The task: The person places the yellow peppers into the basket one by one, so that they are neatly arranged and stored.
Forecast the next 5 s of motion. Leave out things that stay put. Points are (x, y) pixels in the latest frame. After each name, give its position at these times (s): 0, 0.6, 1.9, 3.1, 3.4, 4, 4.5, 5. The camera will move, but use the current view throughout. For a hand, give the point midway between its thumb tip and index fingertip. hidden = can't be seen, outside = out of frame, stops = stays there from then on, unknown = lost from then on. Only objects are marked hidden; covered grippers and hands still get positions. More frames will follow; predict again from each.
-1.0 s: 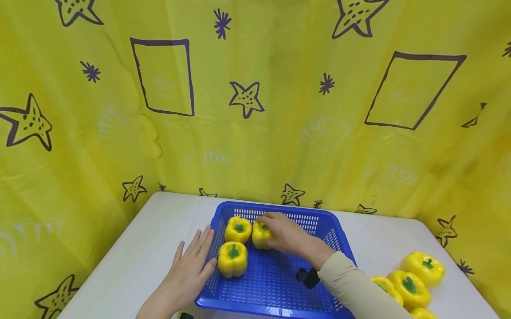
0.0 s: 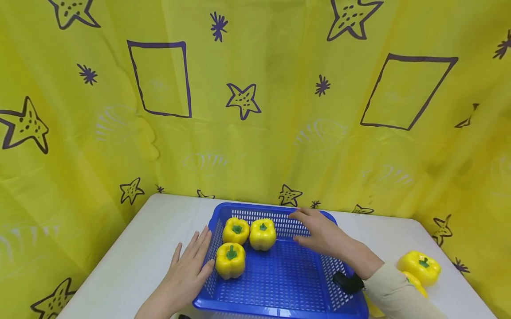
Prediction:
yellow bell pepper: (420, 268) (420, 268) (420, 268) (420, 268) (420, 268) (414, 267) (411, 263) (408, 256)
right hand: (296, 228) (319, 231) (361, 240) (398, 252) (405, 256) (412, 261) (410, 257) (407, 248)

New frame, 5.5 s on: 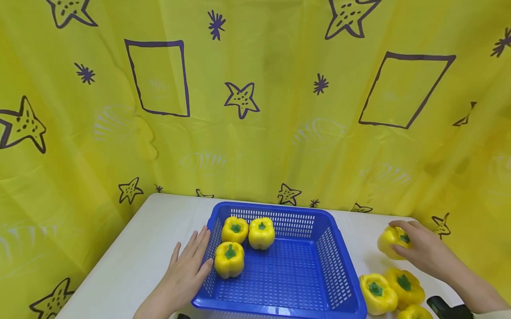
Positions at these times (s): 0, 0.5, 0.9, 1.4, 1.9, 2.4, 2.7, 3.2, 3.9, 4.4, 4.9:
yellow bell pepper: (394, 243) (381, 236) (372, 230) (357, 224) (337, 224) (320, 227) (312, 231) (298, 237) (280, 250) (268, 256) (262, 259)
right hand: (396, 238) (381, 230) (372, 227) (357, 220) (336, 222) (320, 226) (310, 231) (296, 238) (279, 248) (267, 255) (260, 256)

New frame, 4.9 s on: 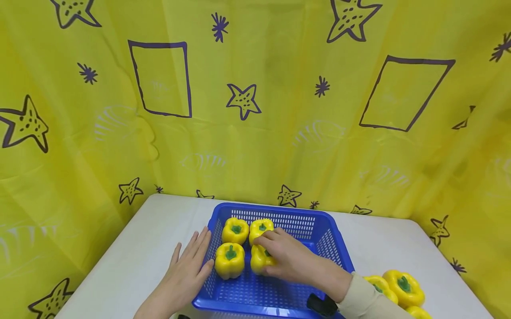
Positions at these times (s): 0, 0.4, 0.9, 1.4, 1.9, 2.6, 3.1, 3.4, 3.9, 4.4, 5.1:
right hand: (261, 257) (260, 259) (259, 259) (257, 259) (270, 250) (297, 245) (319, 248) (328, 249) (345, 251) (363, 258) (383, 267)

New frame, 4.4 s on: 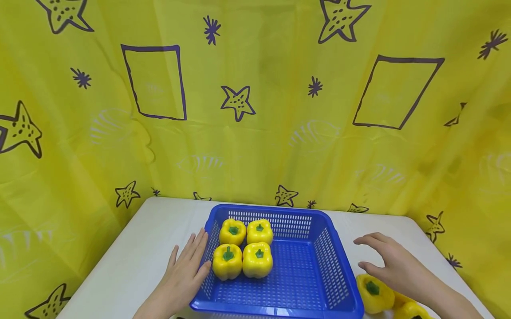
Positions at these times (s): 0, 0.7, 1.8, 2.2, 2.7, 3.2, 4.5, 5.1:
yellow bell pepper: (401, 299) (401, 299) (397, 285) (396, 284) (398, 282) (398, 284) (381, 255) (367, 243)
right hand: (360, 256) (379, 264) (390, 283) (390, 283) (394, 281) (394, 283) (379, 254) (367, 243)

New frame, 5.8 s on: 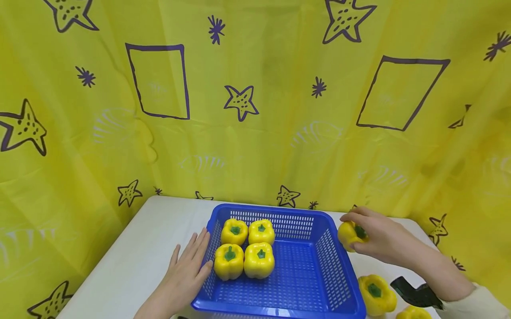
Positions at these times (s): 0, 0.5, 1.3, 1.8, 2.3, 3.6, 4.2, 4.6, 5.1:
yellow bell pepper: (353, 236) (339, 233) (318, 235) (304, 237) (295, 240) (287, 240) stops
right hand: (348, 235) (334, 232) (314, 234) (303, 237) (293, 239) (283, 241) (287, 239) (300, 231) (320, 228)

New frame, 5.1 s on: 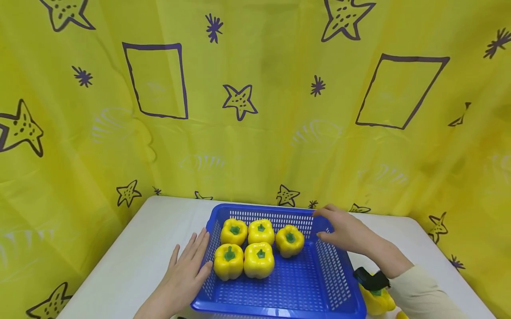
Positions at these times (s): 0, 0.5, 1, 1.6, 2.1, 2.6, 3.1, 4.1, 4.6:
right hand: (320, 227) (337, 234) (354, 246) (365, 261) (367, 272) (367, 283) (364, 291) stops

